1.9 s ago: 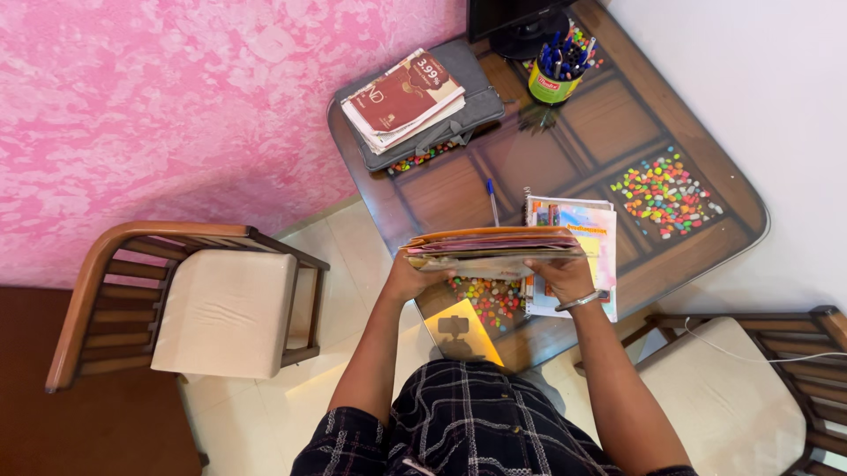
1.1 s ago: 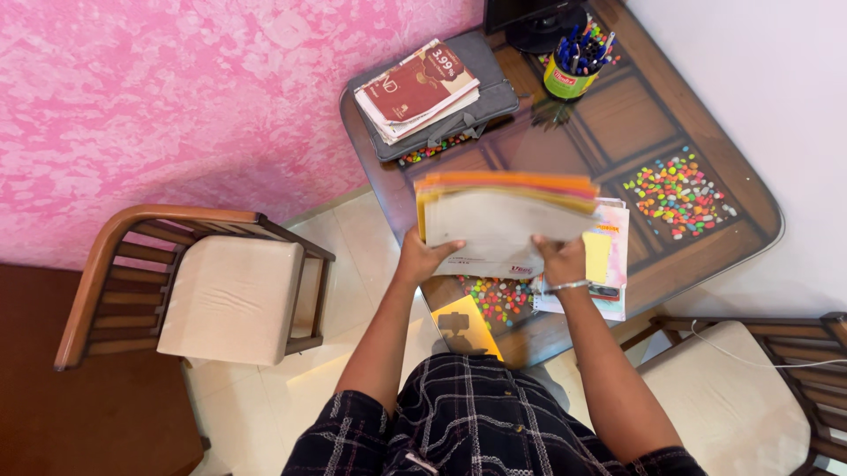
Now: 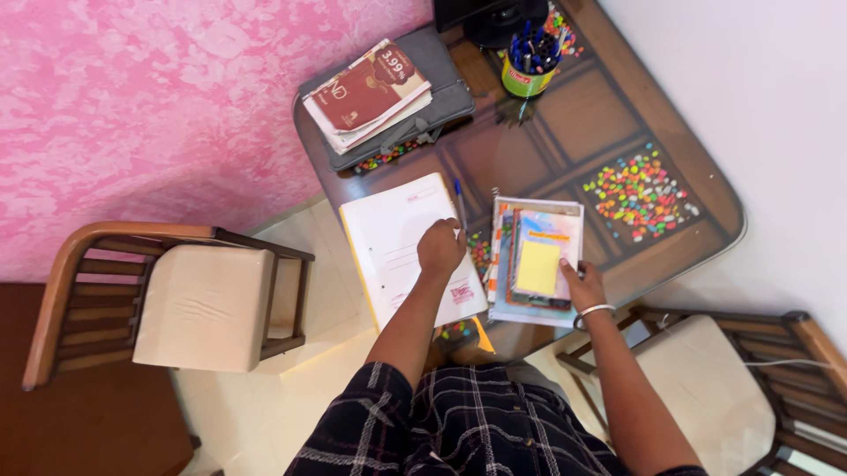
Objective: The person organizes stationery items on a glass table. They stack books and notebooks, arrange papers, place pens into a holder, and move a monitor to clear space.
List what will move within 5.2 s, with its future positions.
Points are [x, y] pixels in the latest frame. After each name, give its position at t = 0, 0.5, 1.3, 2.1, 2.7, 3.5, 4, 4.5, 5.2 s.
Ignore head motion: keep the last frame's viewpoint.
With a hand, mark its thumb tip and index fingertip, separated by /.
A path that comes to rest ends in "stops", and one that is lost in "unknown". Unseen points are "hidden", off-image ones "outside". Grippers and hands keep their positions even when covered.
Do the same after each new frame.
blue-capped pen: [461, 204] [452, 177] hidden hidden hidden hidden hidden hidden hidden
yellow-green pen holder with pens: [528, 67] [528, 67] [528, 67] [528, 67] [528, 67] [519, 67] [482, 136] [478, 149] [450, 148]
left hand: [460, 233]/[456, 230] [457, 198]/[448, 183] [539, 17]/[547, 6] [533, 7]/[535, 8] [565, 39]/[562, 29] [541, 71]/[535, 29] [491, 119]/[494, 97] [491, 172]/[469, 109] [357, 256]/[361, 252]
right hand: [562, 262]/[577, 263] [583, 239]/[586, 236] [553, 149]/[547, 141] [560, 162]/[556, 157] [544, 170]/[547, 162] [541, 170]/[548, 158] [541, 171]/[547, 160] [547, 176]/[543, 171] [490, 291]/[488, 283]

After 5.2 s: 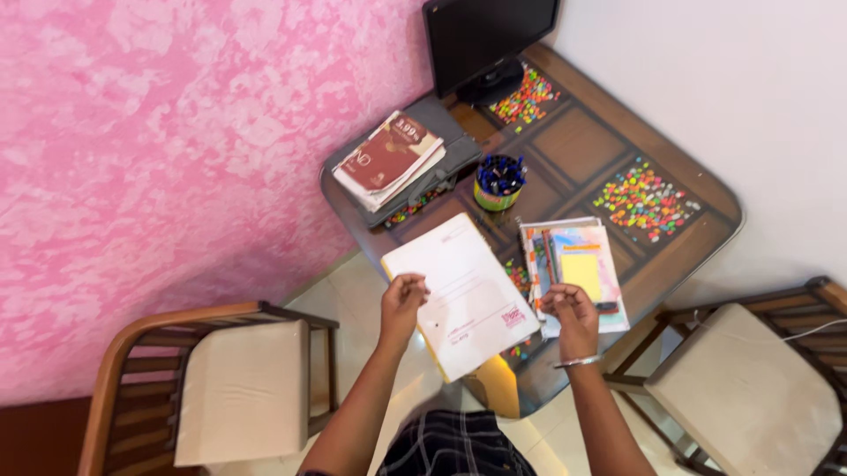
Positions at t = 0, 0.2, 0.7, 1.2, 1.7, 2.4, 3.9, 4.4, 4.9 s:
black computer monitor: [490, 37] [490, 37] [490, 37] [480, 5] [490, 18] [528, 72] [621, 47] [623, 54] [612, 79]
left hand: [422, 288]/[425, 284] [432, 253]/[434, 249] [404, 78]/[402, 71] [419, 39]/[414, 12] [398, 26]/[407, 10] outside outside outside [468, 50]/[465, 43]
right hand: [558, 296]/[553, 289] [570, 286]/[562, 279] [518, 175]/[514, 169] [502, 80]/[501, 77] [537, 48]/[574, 20] [590, 107]/[602, 100] [692, 72]/[689, 83] [692, 80]/[686, 97] [602, 124]/[606, 121]

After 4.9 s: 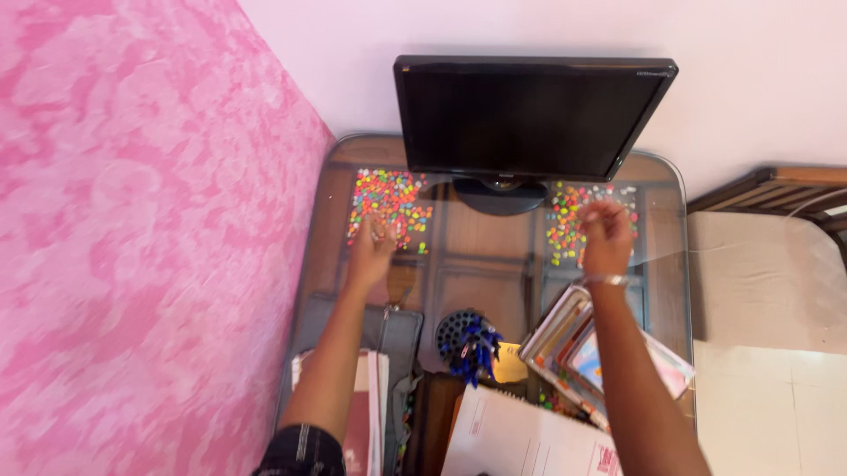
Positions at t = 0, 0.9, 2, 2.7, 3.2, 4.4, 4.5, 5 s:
yellow-green pen holder with pens: [464, 341] [464, 341] [464, 341] [464, 341] [464, 341] [479, 351] [471, 349] [386, 393]
stack of papers with maroon cover: [355, 410] [353, 461] outside outside stops
gray laptop bag: [371, 364] [371, 364] [371, 364] [358, 361] [371, 309] [368, 264] stops
left hand: [393, 231]/[381, 221] [350, 460]/[328, 462] [459, 467]/[458, 448] [332, 419]/[333, 414] [351, 366]/[359, 368] [459, 381]/[447, 336] [455, 381]/[438, 338] [376, 435]/[355, 417]
right hand: [591, 214]/[593, 210] [492, 456]/[485, 451] outside [394, 399]/[419, 366] [403, 368]/[426, 338] [515, 372]/[512, 352] [507, 370]/[500, 352] [405, 415]/[408, 390]

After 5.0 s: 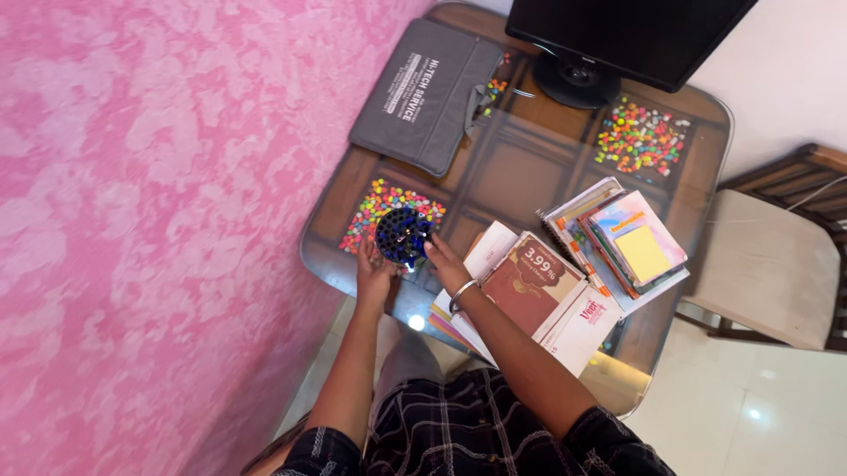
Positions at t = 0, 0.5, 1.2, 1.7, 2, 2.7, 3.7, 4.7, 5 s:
stack of file folders with white cover: [527, 301] [527, 301] [527, 301] [521, 328] [517, 330] [531, 302] [565, 304] [654, 281] [676, 233]
stack of notebooks with yellow notepad: [617, 243] [617, 243] [617, 243] [617, 243] [617, 243] [621, 237] [540, 163] [524, 169] [524, 169]
stack of papers with maroon cover: [527, 291] [499, 307] [455, 260] [342, 289] [347, 278] [346, 268] stops
left hand: [392, 259]/[375, 240] [464, 306]/[454, 287] [428, 279]/[419, 245] [339, 311]/[327, 300] [347, 303]/[331, 292] [445, 312]/[429, 322] [532, 338]/[511, 337] [593, 296]/[571, 264] [593, 299]/[606, 245]
right hand: [427, 244]/[430, 231] [519, 316]/[546, 322] [548, 337]/[552, 335] [500, 353]/[537, 346] [508, 359]/[534, 345] [672, 262]/[670, 264] [592, 165]/[588, 170] [661, 319]/[678, 335] [662, 280]/[700, 269]

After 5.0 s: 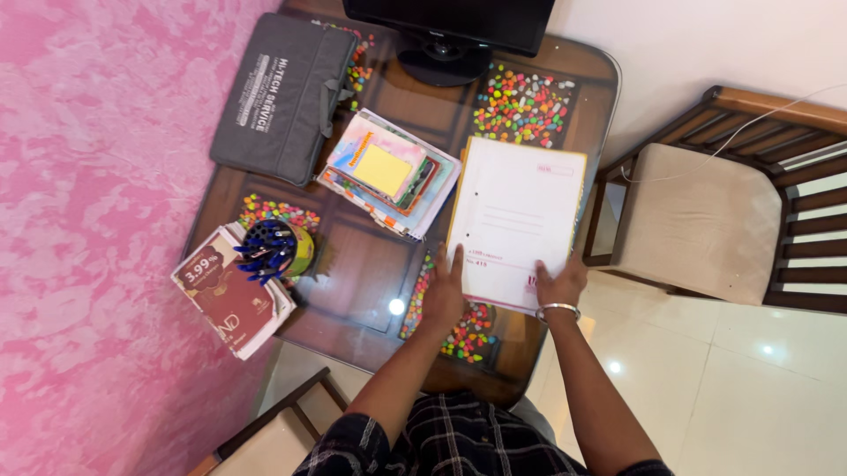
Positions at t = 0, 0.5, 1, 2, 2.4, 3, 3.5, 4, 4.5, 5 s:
stack of file folders with white cover: [517, 225] [541, 167] [544, 158] [517, 212] stops
stack of notebooks with yellow notepad: [389, 172] [389, 172] [389, 172] [373, 202] [377, 215] [392, 326] [467, 364] [482, 395] [457, 399] [457, 399]
stack of papers with maroon cover: [233, 291] [233, 291] [233, 291] [233, 291] [233, 291] [233, 291] [233, 291] [233, 291] [245, 311] [271, 316]
left hand: [457, 299]/[460, 244] [469, 231]/[475, 194] [472, 238]/[474, 186] [392, 231]/[384, 229] [383, 249]/[378, 238] [377, 340]/[361, 319] [433, 349]/[432, 324] [422, 394]/[433, 371] [264, 347]/[240, 355] [282, 351]/[275, 345]
right hand: [537, 265]/[572, 250] [532, 269]/[572, 200] [538, 258]/[574, 197] [447, 339]/[474, 319] [456, 361]/[474, 341] [471, 353]/[465, 345] [506, 394]/[503, 386] [529, 410]/[521, 390] [419, 364]/[416, 360] [316, 342]/[322, 315]

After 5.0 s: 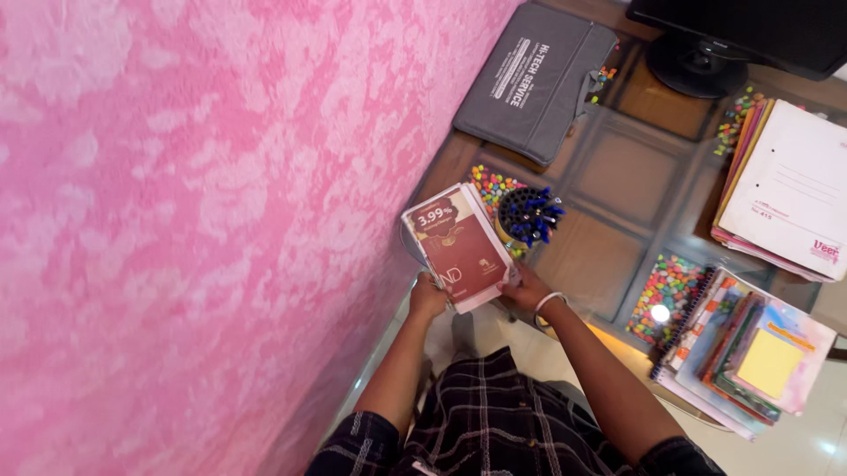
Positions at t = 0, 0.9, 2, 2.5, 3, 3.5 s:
yellow-green pen holder with pens: [525, 218] [525, 218] [525, 218] [548, 252] [584, 231] [612, 152]
stack of papers with maroon cover: [459, 247] [447, 219] [436, 195] [456, 200] stops
left hand: [448, 288]/[437, 281] [453, 271]/[404, 239] [457, 238]/[454, 207] [529, 280]/[517, 227] [560, 257]/[551, 225] [576, 177]/[575, 158]
right hand: [497, 284]/[499, 261] [476, 284]/[478, 260] [506, 282]/[507, 279] [574, 273]/[577, 263] [597, 270]/[601, 247] [611, 205]/[626, 175]

